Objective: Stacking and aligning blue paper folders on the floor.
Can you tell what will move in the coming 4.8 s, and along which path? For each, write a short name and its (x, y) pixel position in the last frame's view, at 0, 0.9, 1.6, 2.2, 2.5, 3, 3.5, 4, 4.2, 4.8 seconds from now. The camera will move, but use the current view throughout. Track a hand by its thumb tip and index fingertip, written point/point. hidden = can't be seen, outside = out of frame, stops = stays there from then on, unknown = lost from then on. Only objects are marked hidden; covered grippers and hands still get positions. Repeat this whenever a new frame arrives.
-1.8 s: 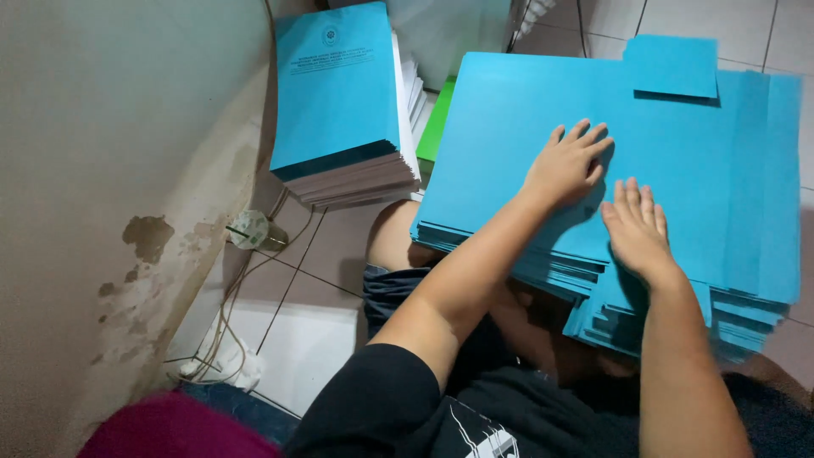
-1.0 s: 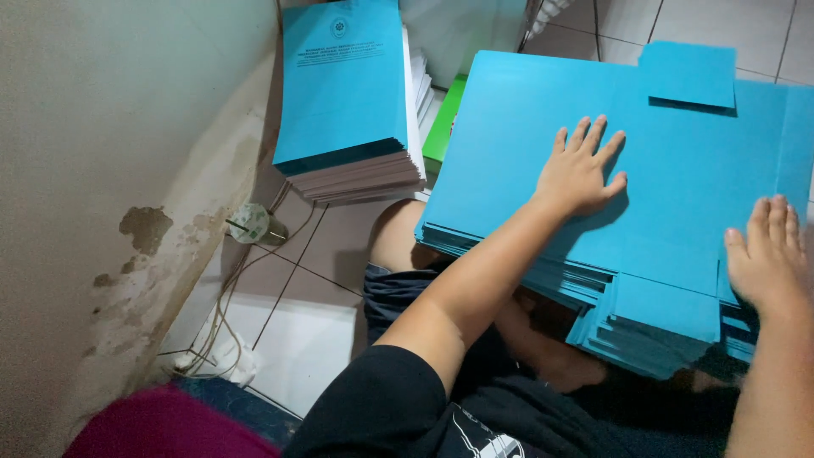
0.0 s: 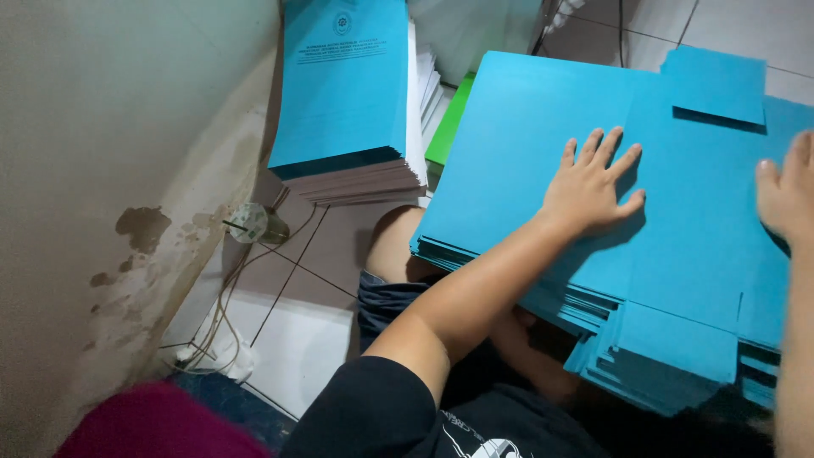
blue paper folder: (642, 197) (646, 209) (640, 185) (644, 191) (648, 193) (659, 200) (638, 194) (631, 177) (633, 188) (633, 207)
left hand: (644, 194)/(640, 143) (647, 198)/(645, 150) (639, 193)/(637, 147) (628, 184)/(628, 152) (510, 103)/(491, 82) (496, 103)/(467, 100) (619, 198)/(619, 150) (613, 195)/(614, 146) stops

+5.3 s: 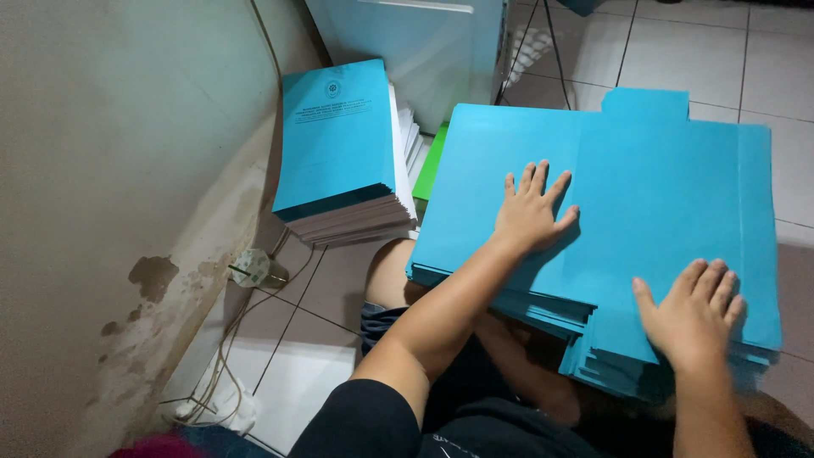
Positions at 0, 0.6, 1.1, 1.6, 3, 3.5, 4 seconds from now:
blue paper folder: (598, 210) (599, 210) (596, 212) (514, 160) stops
blue paper folder: (334, 134) (334, 134) (334, 134) (334, 134) (435, 134) (642, 207) (643, 207)
left hand: (577, 207)/(567, 170) (559, 200)/(562, 173) (522, 187)/(544, 175) (339, 190)/(345, 167) (400, 242)/(409, 230) (549, 229)/(555, 203) (553, 240)/(561, 201)
right hand: (644, 276)/(715, 261) (575, 225)/(599, 197) (538, 238)/(553, 205) (417, 223)/(419, 182) (470, 190)/(480, 147) unknown

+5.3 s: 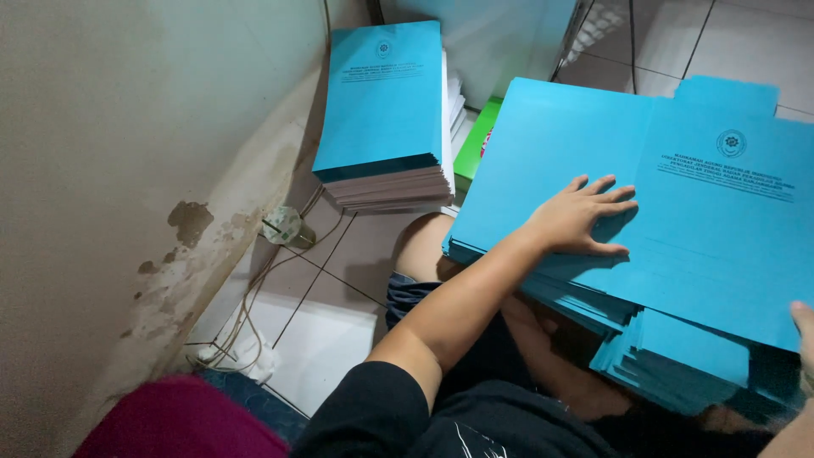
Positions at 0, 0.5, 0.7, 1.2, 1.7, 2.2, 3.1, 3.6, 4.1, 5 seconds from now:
blue paper folder: (725, 216) (721, 212) (721, 211) (724, 198) (654, 207) (655, 209) (657, 204) (653, 198) (662, 207) (677, 213)
left hand: (627, 254)/(636, 205) (627, 254)/(634, 205) (627, 255)/(634, 206) (613, 231)/(635, 208) (490, 106)/(510, 86) (639, 190)/(642, 154) (644, 189)/(645, 156) (638, 189)/(640, 153) (646, 188)/(648, 157) (649, 191)/(650, 155)

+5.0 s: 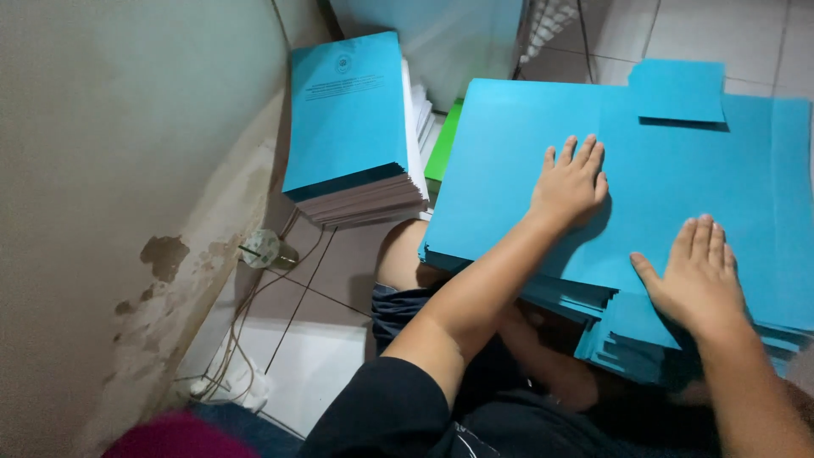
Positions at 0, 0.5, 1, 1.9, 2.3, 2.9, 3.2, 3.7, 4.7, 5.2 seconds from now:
blue paper folder: (623, 197) (621, 195) (611, 191) (624, 199) (647, 195) (630, 194) (630, 181) (622, 183) (517, 142) (517, 142)
left hand: (603, 177)/(600, 143) (603, 182)/(600, 146) (604, 179)/(597, 142) (667, 212)/(670, 213) (702, 221)/(699, 222) (648, 224)/(659, 203) (610, 206)/(614, 170) (605, 206)/(605, 165) (492, 243)/(504, 218) (357, 173)/(347, 152)
right hand: (634, 251)/(697, 218) (627, 127)/(666, 100) (630, 103)/(656, 89) (808, 417)/outside outside (739, 306)/(753, 284) (635, 232)/(661, 195) (672, 92)/(718, 73) (583, 244)/(619, 224) (382, 194)/(388, 151)

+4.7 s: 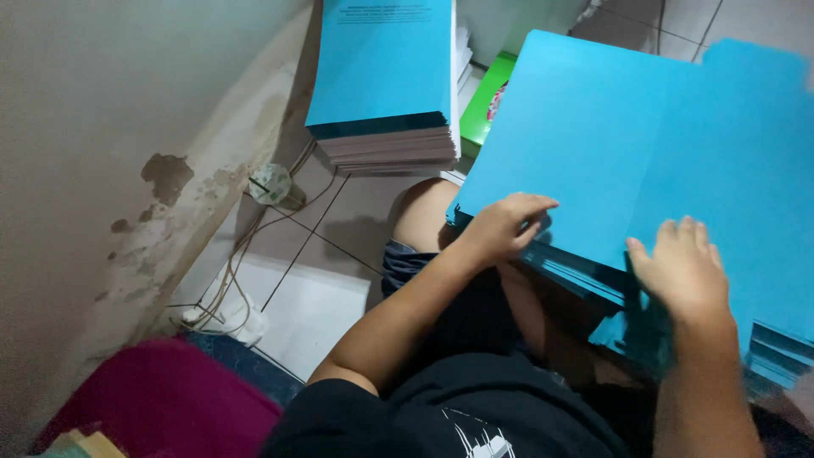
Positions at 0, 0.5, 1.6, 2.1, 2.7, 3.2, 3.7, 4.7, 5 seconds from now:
blue paper folder: (382, 45) (382, 45) (732, 169) (738, 193) (736, 190) (731, 182) (740, 174) (656, 178) (657, 176)
left hand: (536, 220)/(556, 196) (399, 120)/(390, 94) (627, 177)/(639, 149) (630, 222)/(654, 171) (627, 231)/(650, 172) (626, 226)/(640, 174) (626, 214)/(642, 172) (665, 165)/(687, 133) (673, 161)/(685, 132)
right hand: (630, 235)/(670, 219) (427, 149)/(441, 100) (811, 249)/outside outside (804, 277)/outside unknown

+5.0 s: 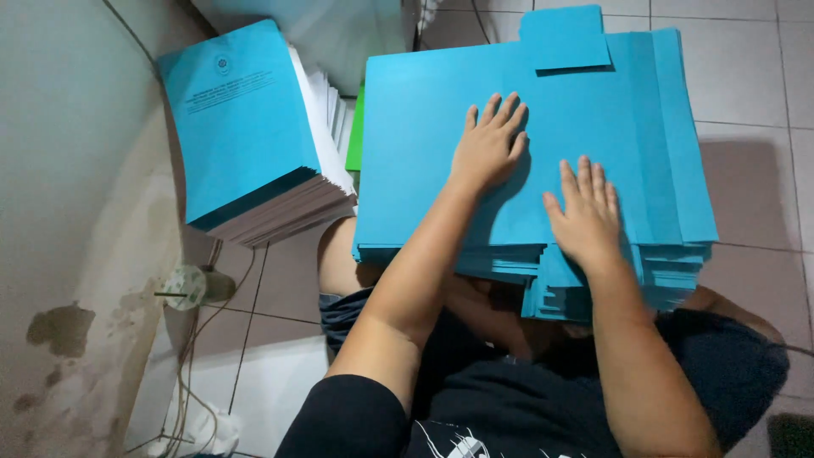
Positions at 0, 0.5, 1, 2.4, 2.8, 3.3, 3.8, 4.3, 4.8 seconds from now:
left hand: (523, 135)/(523, 107) (525, 139)/(521, 104) (527, 137)/(519, 99) (530, 142)/(517, 102) (530, 144)/(518, 104) (523, 143)/(514, 106) (517, 136)/(512, 105) (521, 137)/(516, 108) (528, 86)/(506, 53)
right hand: (543, 196)/(560, 167) (622, 161)/(645, 125) (610, 64)/(628, 34) (554, 221)/(576, 172) (533, 158)/(555, 120) (524, 69)/(540, 39) (585, 65)/(610, 36) (577, 196)/(635, 167) (578, 193)/(632, 160)

